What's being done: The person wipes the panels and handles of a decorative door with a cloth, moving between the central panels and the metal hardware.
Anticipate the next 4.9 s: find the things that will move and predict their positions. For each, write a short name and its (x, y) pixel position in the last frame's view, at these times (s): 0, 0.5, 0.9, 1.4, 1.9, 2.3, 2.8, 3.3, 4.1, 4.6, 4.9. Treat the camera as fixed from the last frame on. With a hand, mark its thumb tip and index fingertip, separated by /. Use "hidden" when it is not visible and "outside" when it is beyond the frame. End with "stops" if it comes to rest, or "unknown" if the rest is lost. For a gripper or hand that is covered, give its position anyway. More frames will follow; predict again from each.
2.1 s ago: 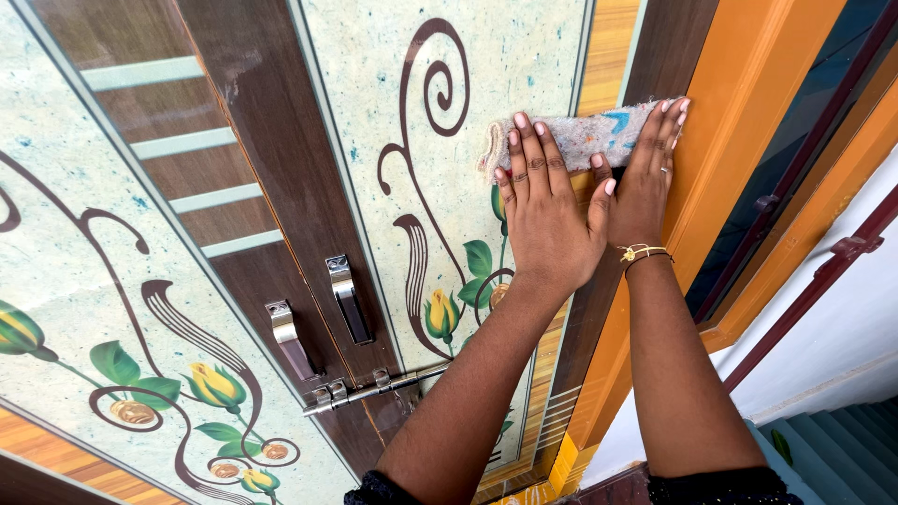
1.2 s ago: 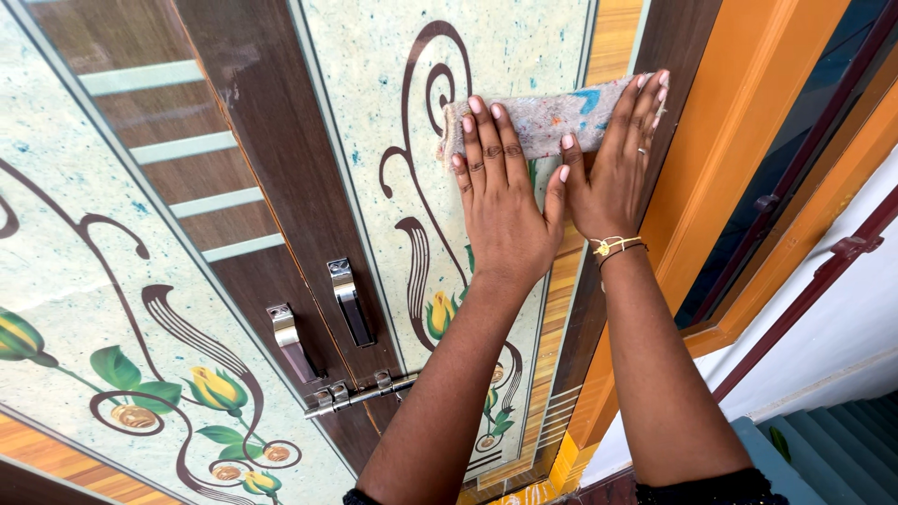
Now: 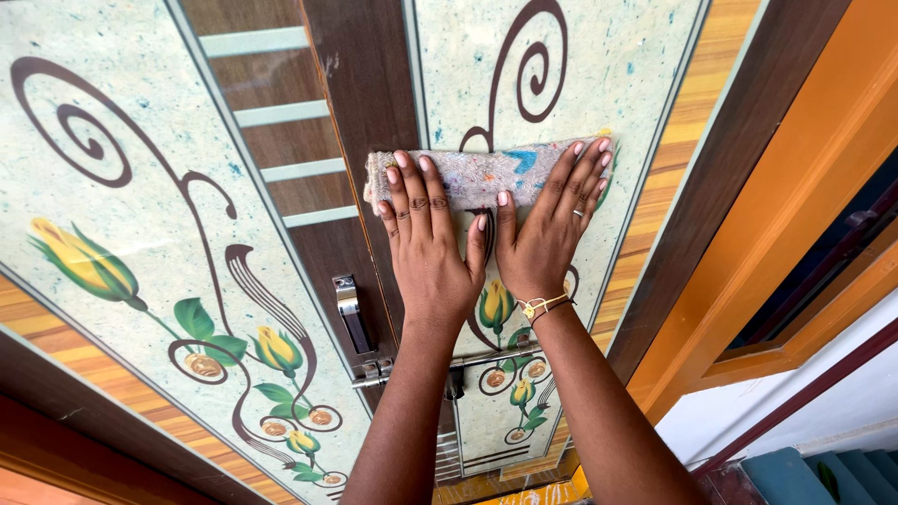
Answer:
speckled grey cloth with blue and red patches: (487, 177) (418, 201) (357, 213) (311, 223) (262, 245) (261, 242) (257, 231) (238, 231) (116, 284) (22, 320) (21, 320)
left hand: (480, 212)/(419, 161) (407, 236)/(342, 188) (345, 246)/(277, 202) (296, 259)/(228, 214) (238, 281)/(177, 240) (235, 284)/(174, 241) (249, 276)/(166, 237) (225, 281)/(154, 239) (102, 315)/(22, 282) outside outside
right hand: (501, 186)/(580, 144) (436, 209)/(507, 164) (379, 222)/(442, 179) (331, 230)/(393, 189) (284, 252)/(337, 211) (286, 250)/(336, 208) (279, 236)/(331, 184) (256, 239)/(314, 190) (138, 292)/(181, 243) (59, 332)/(88, 276) (66, 333)/(105, 277)

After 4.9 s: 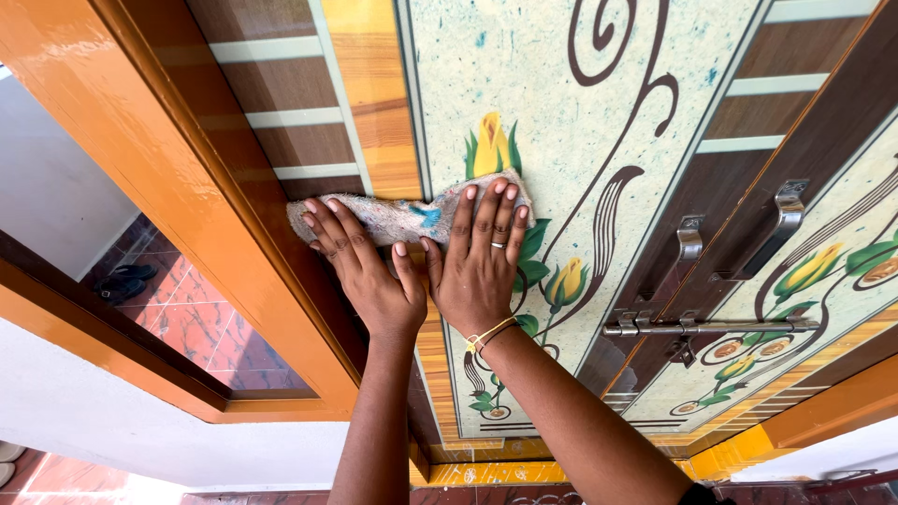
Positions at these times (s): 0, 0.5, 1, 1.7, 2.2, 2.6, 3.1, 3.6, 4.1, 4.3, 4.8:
speckled grey cloth with blue and red patches: (408, 219) (446, 210) (519, 200) (641, 185) (687, 179) (729, 172) (752, 176) (784, 175) stops
left hand: (393, 240)/(331, 202) (461, 222)/(361, 208) (551, 210)/(434, 197) (675, 196)/(562, 173) (720, 192)/(611, 173) (764, 186)/(657, 165) (789, 185)/(681, 165) (804, 180)/(697, 163) (800, 180)/(696, 163) (799, 179)/(697, 163) (821, 176)/(711, 160)
right hand: (426, 237)/(476, 186) (472, 230)/(525, 177) (548, 219)/(603, 166) (663, 204)/(730, 149) (707, 202)/(777, 148) (752, 200)/(828, 142) (767, 212)/(856, 143) (853, 194)/(875, 144) (850, 171)/(878, 170) (838, 173)/(884, 168) (845, 175)/(868, 170)

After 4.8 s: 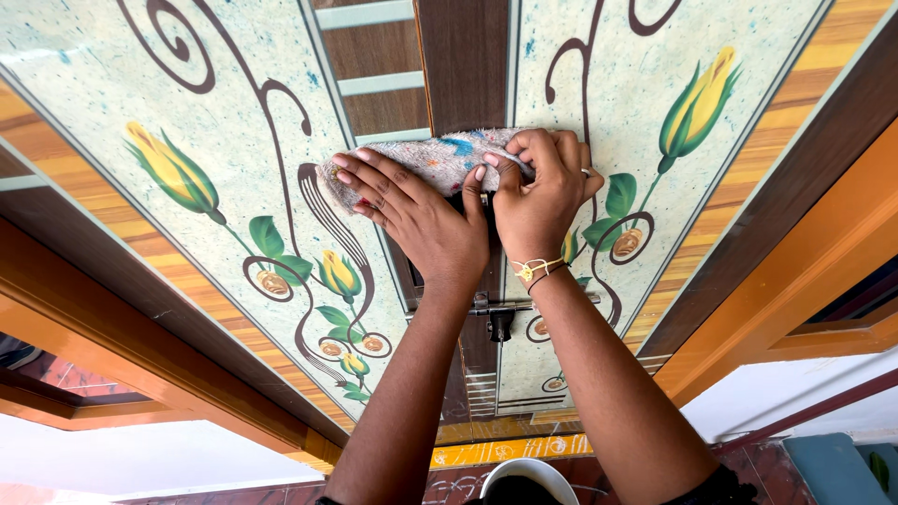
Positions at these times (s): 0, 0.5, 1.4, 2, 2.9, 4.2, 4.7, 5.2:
speckled grey cloth with blue and red patches: (442, 161) (484, 143) (413, 180) (555, 159) (607, 169) (793, 143) (733, 163) (662, 175)
left hand: (478, 163)/(358, 153) (532, 155)/(409, 130) (422, 183)/(342, 167) (562, 172)/(497, 130) (513, 186)/(521, 168) (698, 166)/(722, 138) (643, 173)/(661, 146) (558, 183)/(571, 174)
right hand: (508, 161)/(509, 155) (561, 135)/(565, 132) (471, 180)/(470, 149) (610, 164)/(616, 132) (668, 166)/(685, 151) (848, 143)/(866, 116) (772, 162)/(799, 147) (668, 172)/(723, 152)

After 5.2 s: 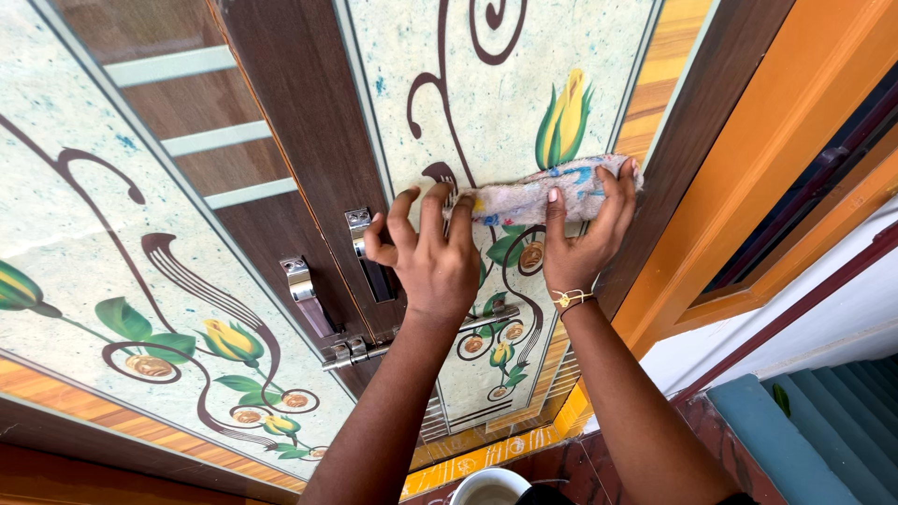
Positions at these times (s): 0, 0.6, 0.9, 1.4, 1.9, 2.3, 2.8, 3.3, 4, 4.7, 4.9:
speckled grey cloth with blue and red patches: (547, 194) (499, 228) (489, 246) (477, 265) (478, 234) (482, 230) (545, 220) (627, 189) (564, 231) (469, 235) (442, 225)
left hand: (450, 214)/(461, 204) (416, 249)/(415, 250) (406, 269)/(407, 274) (400, 292)/(401, 290) (391, 259)/(393, 261) (401, 262)/(399, 262) (469, 249)/(465, 246) (554, 219)/(547, 227) (496, 241)/(493, 241) (399, 249)/(402, 238) (374, 241)/(373, 225)
right hand: (555, 188)/(599, 165) (501, 229)/(543, 197) (490, 249)/(525, 217) (480, 274)/(509, 240) (486, 234)/(522, 203) (493, 229)/(525, 197) (552, 215)/(581, 189) (636, 185)/(668, 160) (580, 230)/(610, 210) (484, 236)/(511, 206) (454, 231)/(478, 198)

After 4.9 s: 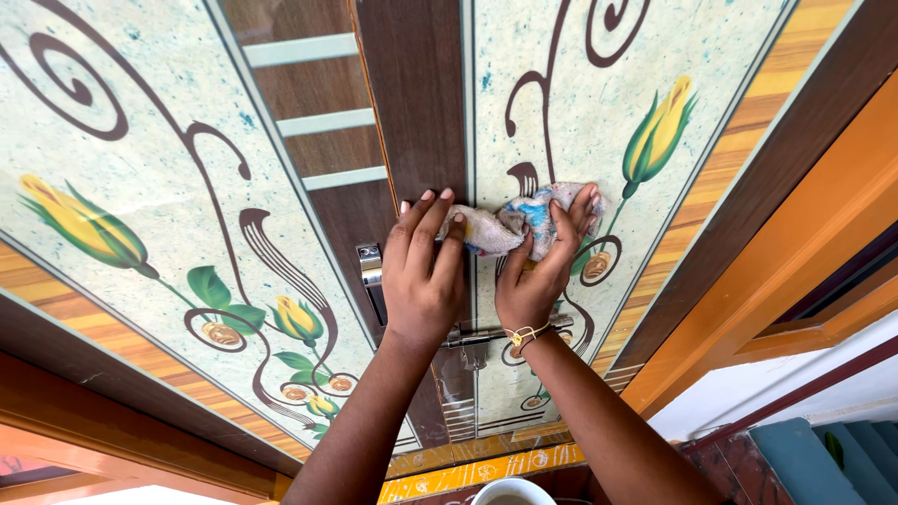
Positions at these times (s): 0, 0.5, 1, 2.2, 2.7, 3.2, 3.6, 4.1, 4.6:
speckled grey cloth with blue and red patches: (522, 224) (439, 207) (342, 227) (387, 292) (385, 261) (392, 266) (402, 263) (423, 311) (455, 279)
left hand: (454, 234)/(456, 218) (343, 244)/(350, 227) (270, 275)/(263, 259) (361, 324)/(358, 309) (384, 281)/(376, 265) (390, 283)/(386, 271) (400, 281)/(399, 278) (407, 339)/(407, 337) (405, 285)/(407, 260)
right hand: (529, 232)/(561, 201) (457, 202)/(479, 175) (366, 230)/(373, 197) (421, 299)/(428, 277) (406, 272)/(409, 232) (399, 284)/(388, 251) (410, 283)/(401, 254) (428, 337)/(413, 317) (474, 295)/(477, 249)

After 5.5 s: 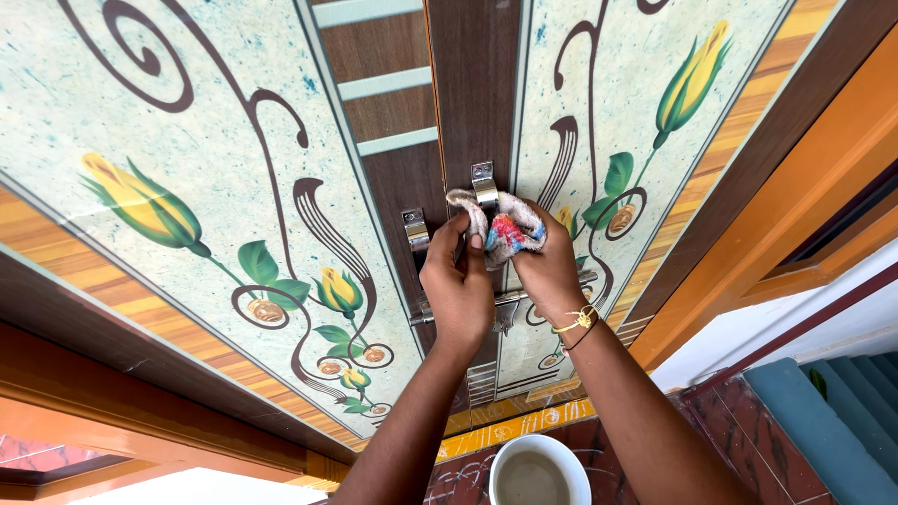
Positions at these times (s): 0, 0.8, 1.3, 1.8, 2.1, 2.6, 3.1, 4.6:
speckled grey cloth with blue and red patches: (498, 227) (500, 216) (498, 215) (490, 260) (489, 260) (502, 264) (483, 203) (493, 262)
left hand: (475, 239)/(472, 216) (471, 223)/(472, 198) (474, 223)/(474, 206) (466, 269)/(472, 255) (466, 278)/(473, 260) (471, 274)/(465, 260) (464, 220)/(460, 191) (472, 255)/(465, 250)
right hand: (512, 245)/(499, 207) (500, 227)/(501, 187) (502, 238)/(508, 205) (488, 264)/(507, 244) (493, 264)/(505, 246) (507, 271)/(528, 240) (491, 228)/(486, 175) (513, 271)/(507, 254)

